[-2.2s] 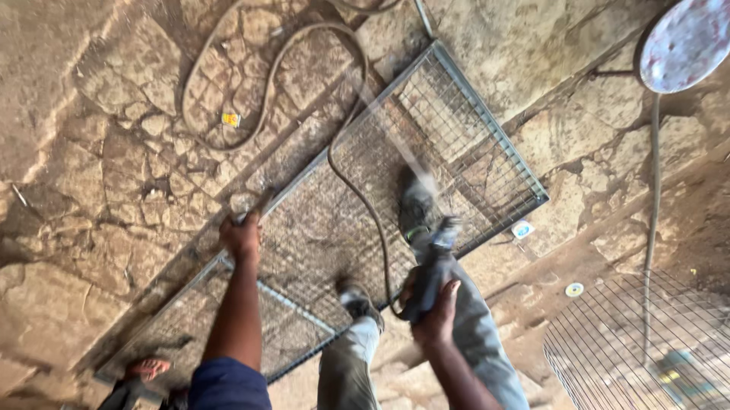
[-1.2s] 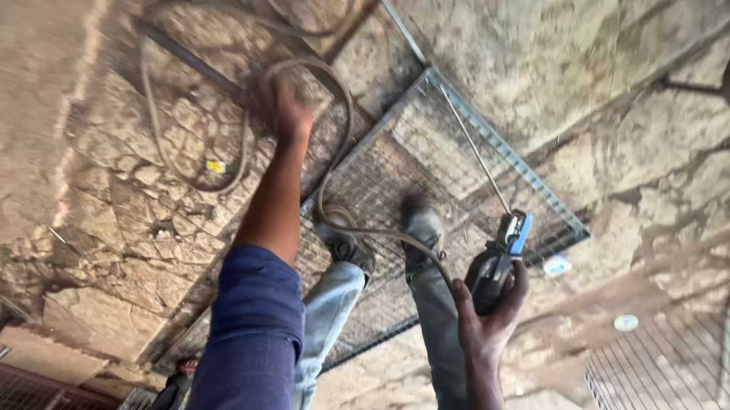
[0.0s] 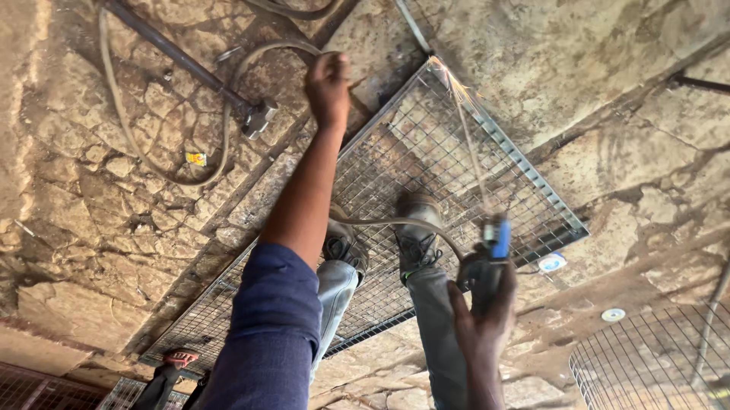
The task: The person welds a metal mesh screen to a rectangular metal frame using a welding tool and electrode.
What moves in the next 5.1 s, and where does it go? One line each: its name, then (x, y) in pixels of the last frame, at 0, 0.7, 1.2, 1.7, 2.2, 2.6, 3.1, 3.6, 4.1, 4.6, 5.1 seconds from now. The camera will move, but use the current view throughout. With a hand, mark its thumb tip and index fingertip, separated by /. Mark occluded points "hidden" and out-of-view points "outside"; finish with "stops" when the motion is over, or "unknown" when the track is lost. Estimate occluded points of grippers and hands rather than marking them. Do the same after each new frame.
metal-handled hammer: (194, 68) (231, 98) (326, 229) (354, 207) (377, 179) (383, 184) (390, 189) (373, 185) (376, 201) stops
black and blue welding electrode holder with rod: (488, 266) (488, 272) (445, 324) (461, 332) (531, 355) (545, 310) (534, 296) (491, 262) (480, 249) (483, 247) (486, 236)
left hand: (345, 53)/(344, 57) (294, 132)/(265, 113) (341, 269)/(332, 263) (380, 240)/(365, 229) (412, 201)/(397, 191) (413, 197)/(396, 187) (414, 213)/(390, 194) (388, 198)/(368, 186) (413, 219)/(394, 202) (413, 215)/(388, 192) (408, 215)/(389, 199)
right hand: (450, 283)/(509, 257) (466, 295)/(502, 256) (425, 347)/(455, 316) (442, 353)/(478, 323) (503, 378)/(541, 344) (516, 326)/(560, 292) (511, 310)/(528, 286) (464, 274)/(490, 247) (452, 259)/(481, 233) (467, 246)/(475, 235) (466, 244)/(480, 226)

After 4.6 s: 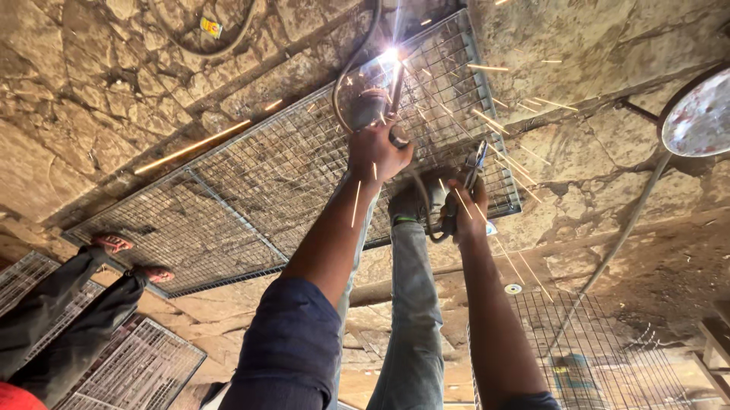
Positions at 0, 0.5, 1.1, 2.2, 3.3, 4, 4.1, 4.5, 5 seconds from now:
metal-handled hammer: (396, 104) (393, 103) (395, 97) (436, 91) (467, 60) (484, 45) (485, 53) (477, 50) (487, 55)
black and blue welding electrode holder with rod: (465, 186) (468, 179) (470, 179) (531, 213) (566, 185) (570, 182) (568, 190) (547, 185) (549, 182)
left hand: (414, 140)/(397, 113) (411, 138)/(397, 119) (406, 130)/(397, 119) (441, 135)/(429, 107) (455, 100)/(445, 85) (483, 81)/(476, 77) (475, 79)/(467, 70) (470, 77)/(459, 70) (479, 82)/(468, 78)
right hand: (453, 181)/(460, 175) (450, 181)/(464, 170) (450, 184)/(465, 169) (510, 216)/(528, 208) (540, 197)/(558, 182) (548, 190)/(576, 175) (544, 193)/(561, 180) (524, 191)/(548, 177) (524, 192)/(545, 184)

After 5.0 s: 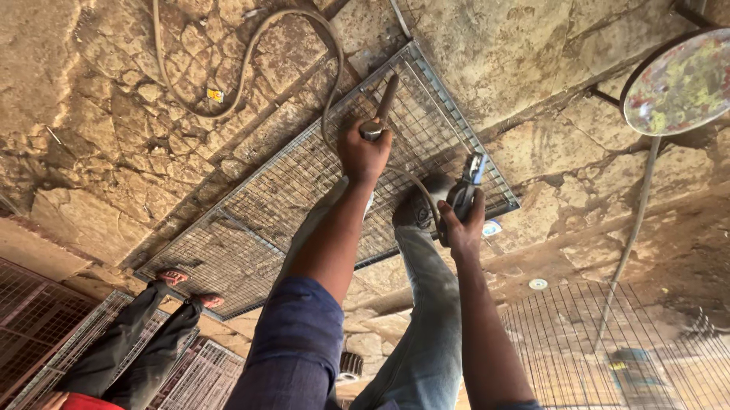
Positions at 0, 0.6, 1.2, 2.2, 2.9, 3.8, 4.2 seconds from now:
metal-handled hammer: (384, 107) (388, 103) (380, 102) (378, 87) (394, 88) stops
black and blue welding electrode holder with rod: (462, 194) (463, 182) (470, 182) (479, 183) (479, 175) (479, 175) (479, 188)
left hand: (384, 127)/(374, 126) (390, 130)/(381, 123) (382, 124)/(375, 115) (384, 112)/(373, 104) (408, 126)/(397, 111) (399, 103)/(388, 103) (396, 113)/(387, 103)
right hand: (441, 205)/(462, 195) (440, 192)/(476, 174) (450, 188)/(471, 171) (458, 192)/(477, 183) (457, 192)/(473, 181) (458, 184)/(486, 168) (487, 173)/(475, 175)

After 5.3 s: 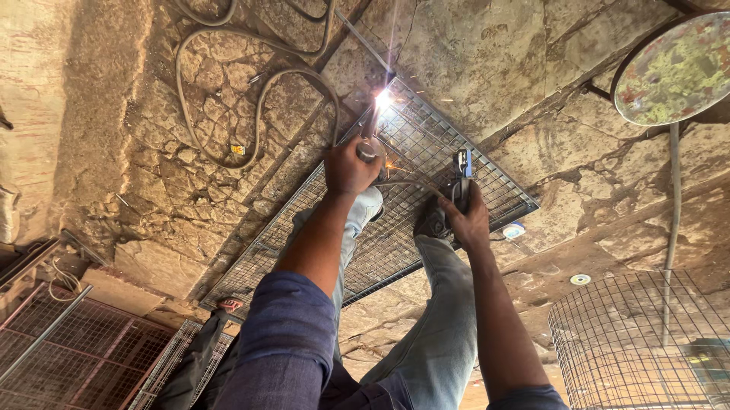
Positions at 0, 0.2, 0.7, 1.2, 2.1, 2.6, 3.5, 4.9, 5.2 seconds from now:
metal-handled hammer: (370, 128) (371, 129) (372, 125) (375, 131) (316, 156) (293, 203) (289, 194) stops
black and blue welding electrode holder with rod: (461, 188) (459, 187) (465, 196) (467, 206) (474, 279) (491, 260) (388, 245) (376, 235) (368, 234)
left hand: (379, 152)/(368, 143) (379, 151)/(366, 145) (380, 147)/(370, 146) (383, 154)/(373, 149) (309, 174)/(303, 172) (295, 219)/(287, 213) (303, 207)/(289, 198) stops
right hand: (441, 199)/(472, 180) (441, 200)/(470, 180) (444, 208)/(470, 190) (444, 212)/(474, 196) (463, 280)/(470, 278) (469, 263)/(495, 250) (375, 256)/(390, 233) (363, 244)/(378, 232) (356, 242)/(371, 229)

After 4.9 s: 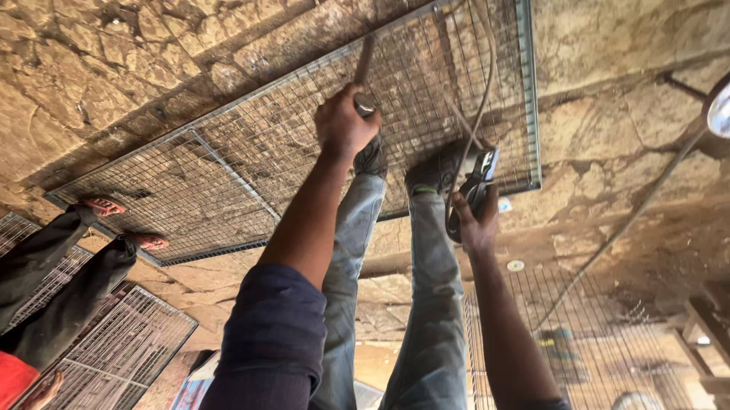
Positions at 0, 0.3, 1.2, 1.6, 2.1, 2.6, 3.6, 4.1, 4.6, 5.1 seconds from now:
black and blue welding electrode holder with rod: (473, 190) (467, 186) (463, 184) (460, 185) (461, 182) (454, 170) (456, 161) (581, 130) (634, 49) outside
left hand: (376, 113)/(361, 93) (377, 119)/(363, 99) (363, 112)/(353, 101) (364, 109)/(353, 99) (365, 100)/(355, 96) (365, 96)/(355, 92) (369, 96)/(357, 92) (373, 99)/(359, 96) (370, 98)/(357, 94) (370, 92)/(360, 89)
right hand: (453, 198)/(472, 187) (450, 193)/(466, 181) (444, 192)/(462, 180) (442, 192)/(458, 182) (441, 191)/(459, 180) (433, 173)/(448, 169) (436, 161)/(446, 161) (556, 135)/(602, 125) (597, 79)/(637, 64) (622, 17)/outside

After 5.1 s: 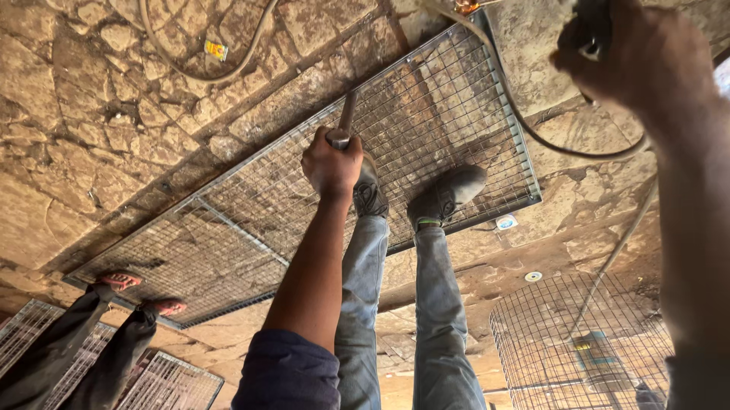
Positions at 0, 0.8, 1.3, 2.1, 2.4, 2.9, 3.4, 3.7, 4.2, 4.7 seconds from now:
black and blue welding electrode holder with rod: (591, 25) (596, 29) (606, 38) (453, 202) (439, 194) (441, 191) (440, 190) (443, 188) (445, 188) (439, 221)
left hand: (351, 139)/(341, 138) (354, 142)/(339, 139) (353, 139)/(338, 138) (354, 138)/(342, 138) (358, 141)/(348, 141) (357, 143)/(342, 141) (362, 150)/(342, 145) (361, 144)/(347, 142) (353, 147)/(349, 149) (368, 145)/(356, 143)
right hand: (564, 56)/(596, 23) (561, 35)/(593, 10) (582, 16)/(599, 24) (437, 212)/(459, 195) (422, 201)/(440, 188) (424, 199)/(437, 188) (422, 197)/(448, 179) (419, 195)/(440, 185) (422, 197)/(452, 183) (421, 231)/(438, 216)

